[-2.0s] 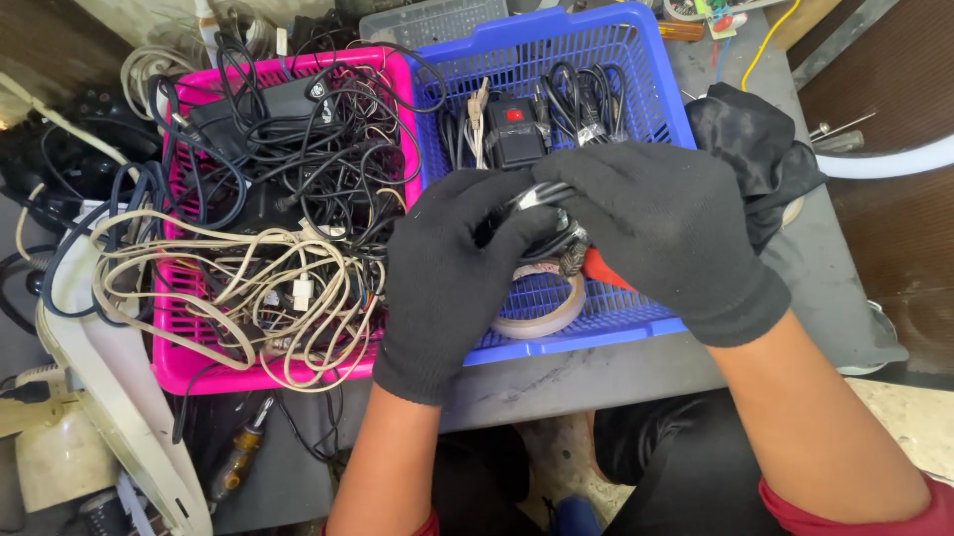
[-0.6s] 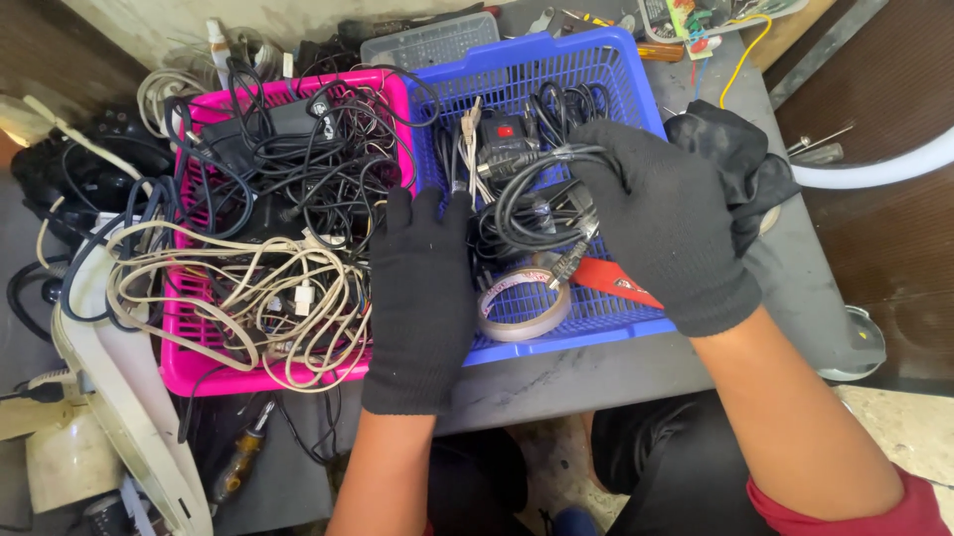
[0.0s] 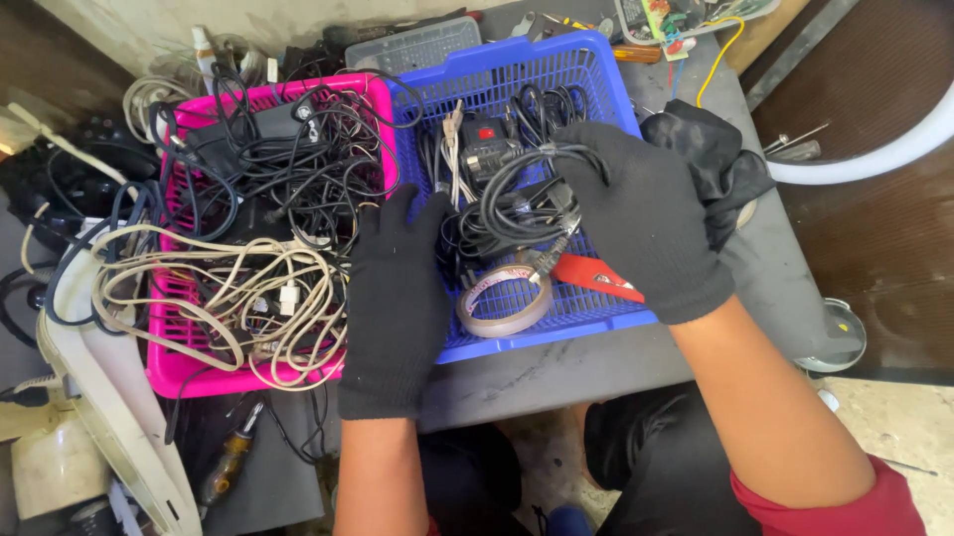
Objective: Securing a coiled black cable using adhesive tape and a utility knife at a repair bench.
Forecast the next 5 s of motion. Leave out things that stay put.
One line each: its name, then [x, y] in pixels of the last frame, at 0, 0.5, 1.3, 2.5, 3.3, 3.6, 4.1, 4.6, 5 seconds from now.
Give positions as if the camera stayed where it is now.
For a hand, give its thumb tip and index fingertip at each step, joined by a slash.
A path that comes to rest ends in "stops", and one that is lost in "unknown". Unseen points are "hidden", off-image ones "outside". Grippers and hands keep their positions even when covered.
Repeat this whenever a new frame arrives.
coiled black HDMI cable: [537, 194] [536, 168] [535, 166] [536, 145] [505, 196] [535, 161] [573, 124] [525, 148] [509, 171]
left hand: [425, 260]/[443, 197] [458, 212]/[450, 193] [516, 219]/[529, 185] [493, 195]/[436, 138] [472, 206]/[453, 146] [457, 183]/[426, 141] [483, 199]/[485, 182] [501, 198]/[472, 243] [478, 199]/[476, 229]
right hand: [567, 163]/[559, 140] [572, 145]/[552, 118] [561, 152]/[546, 118] [577, 145]/[581, 102] [522, 211]/[508, 122] [562, 158]/[559, 116] [599, 132]/[600, 134] [564, 154]/[538, 111] [547, 182]/[531, 188]

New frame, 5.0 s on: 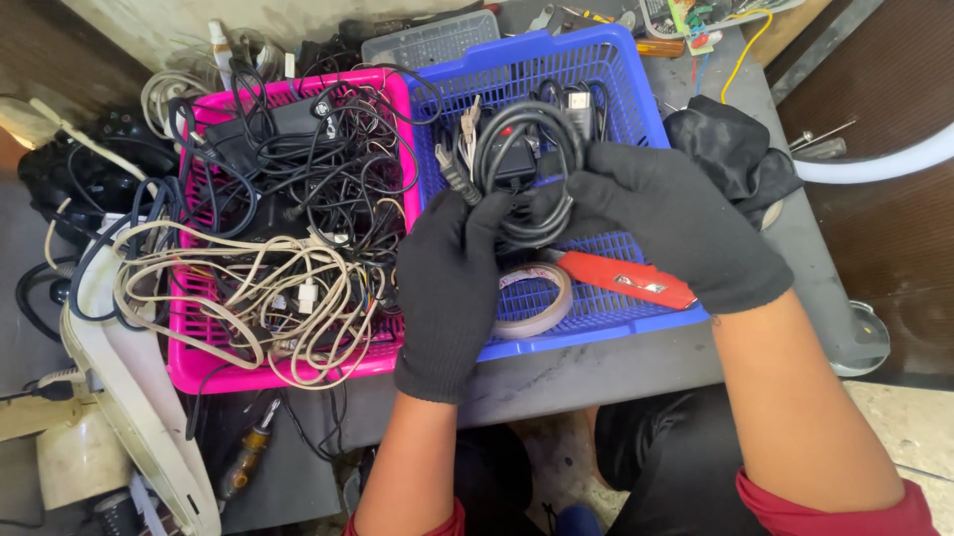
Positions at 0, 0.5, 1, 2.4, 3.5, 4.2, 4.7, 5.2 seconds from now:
coiled black HDMI cable: [525, 171] [525, 169] [608, 82] [651, 82] [657, 79] [614, 151] [555, 284] [550, 279]
roll of clear adhesive tape: [528, 301] [528, 301] [528, 301] [543, 286] [630, 293] [428, 208] [443, 207] [462, 207]
red utility knife: [620, 278] [620, 278] [620, 278] [620, 278] [641, 284] [364, 149] [373, 152] [404, 147]
left hand: [492, 200]/[489, 231] [493, 201]/[492, 229] [487, 197]/[491, 191] [576, 308]/[541, 311] [587, 290]/[593, 285] [386, 194]/[406, 209] [406, 196]/[420, 209] [432, 196]/[436, 184]
right hand: [563, 183]/[546, 189] [570, 179]/[554, 184] [646, 105]/[625, 106] [680, 87]/[649, 77] [686, 103]/[654, 106] [660, 170]/[638, 179] [598, 304]/[569, 302] [580, 313]/[551, 301]

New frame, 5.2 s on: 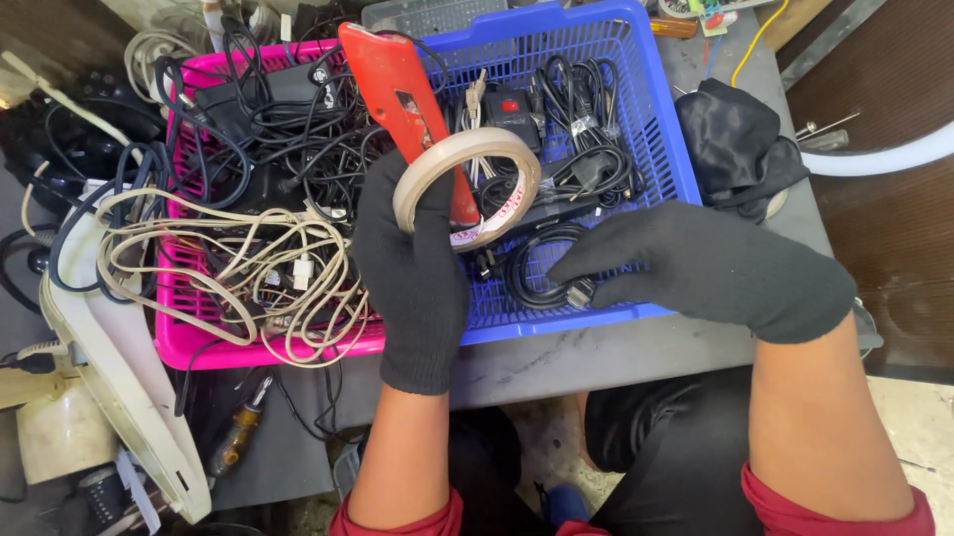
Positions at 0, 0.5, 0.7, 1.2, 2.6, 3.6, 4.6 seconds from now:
coiled black HDMI cable: [552, 266] [511, 282] [505, 280] [499, 278] [524, 277] [515, 263] [512, 273]
red utility knife: [408, 122] [422, 117] [426, 122] [429, 119] [439, 125] [443, 128] [447, 126]
left hand: [435, 176]/[439, 164] [443, 175]/[445, 157] [445, 176]/[451, 162] [447, 176]/[444, 162] [456, 179]/[448, 160] [456, 179]/[451, 166] [472, 174]/[450, 159]
right hand: [581, 302]/[552, 289] [523, 311]/[500, 309] [512, 309]/[515, 323] [504, 308]/[515, 309] [555, 263]/[580, 259] [481, 318]/[507, 326] [498, 286]/[507, 274]

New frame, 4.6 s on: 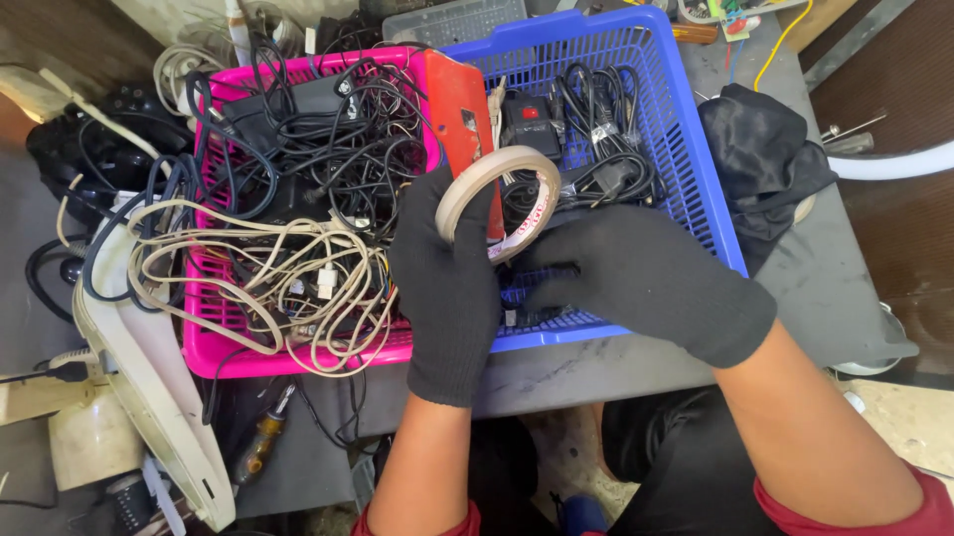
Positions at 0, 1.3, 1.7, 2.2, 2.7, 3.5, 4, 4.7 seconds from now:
coiled black HDMI cable: [529, 283] [551, 295] stops
roll of clear adhesive tape: [498, 205] [553, 228] [616, 212] [661, 141] [593, 100] [564, 129] [626, 53] [607, 113]
red utility knife: [465, 138] [559, 154] [612, 122] [707, 50] [560, 30] [507, 125] [548, 46] [528, 123]
left hand: [490, 186]/[468, 171] [533, 208]/[546, 193] [550, 202]/[554, 187] [516, 193]/[522, 177] [522, 194]/[529, 180] [533, 202]/[550, 185] [541, 205]/[551, 191] [543, 207]/[546, 198]
right hand: [514, 296]/[523, 284] [542, 227]/[533, 205] [619, 168]/[592, 181] [682, 140]/[665, 124] [579, 109]/[570, 52] [532, 182]/[524, 105] [580, 103]/[575, 38] [495, 140]/[442, 78]

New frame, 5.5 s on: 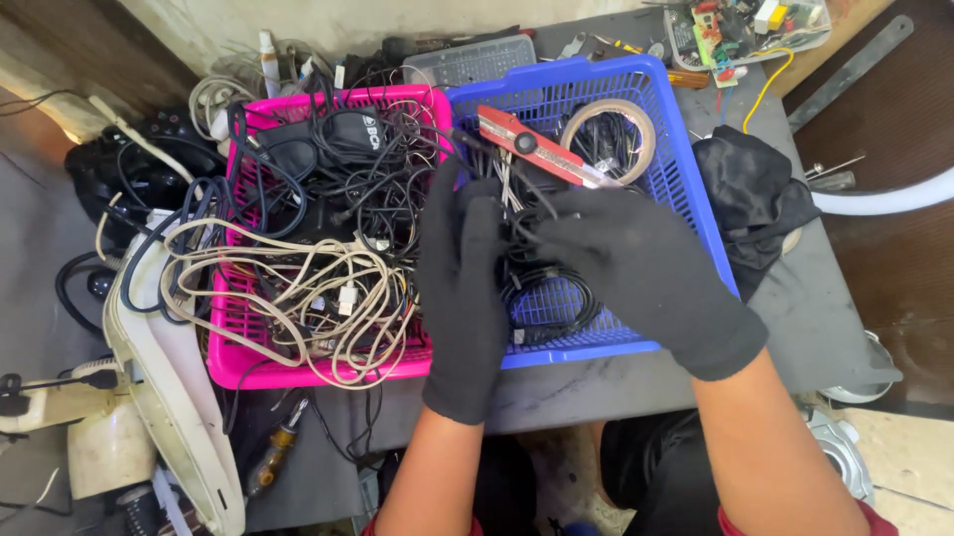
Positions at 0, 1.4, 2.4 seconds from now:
long loose black cable: [484, 161] [458, 145] [432, 150]
left hand: [480, 209]/[454, 162] [544, 254]/[546, 239] [354, 144]/[352, 124]
right hand: [539, 248]/[532, 235] [508, 214]/[491, 186] [548, 198]/[513, 175]

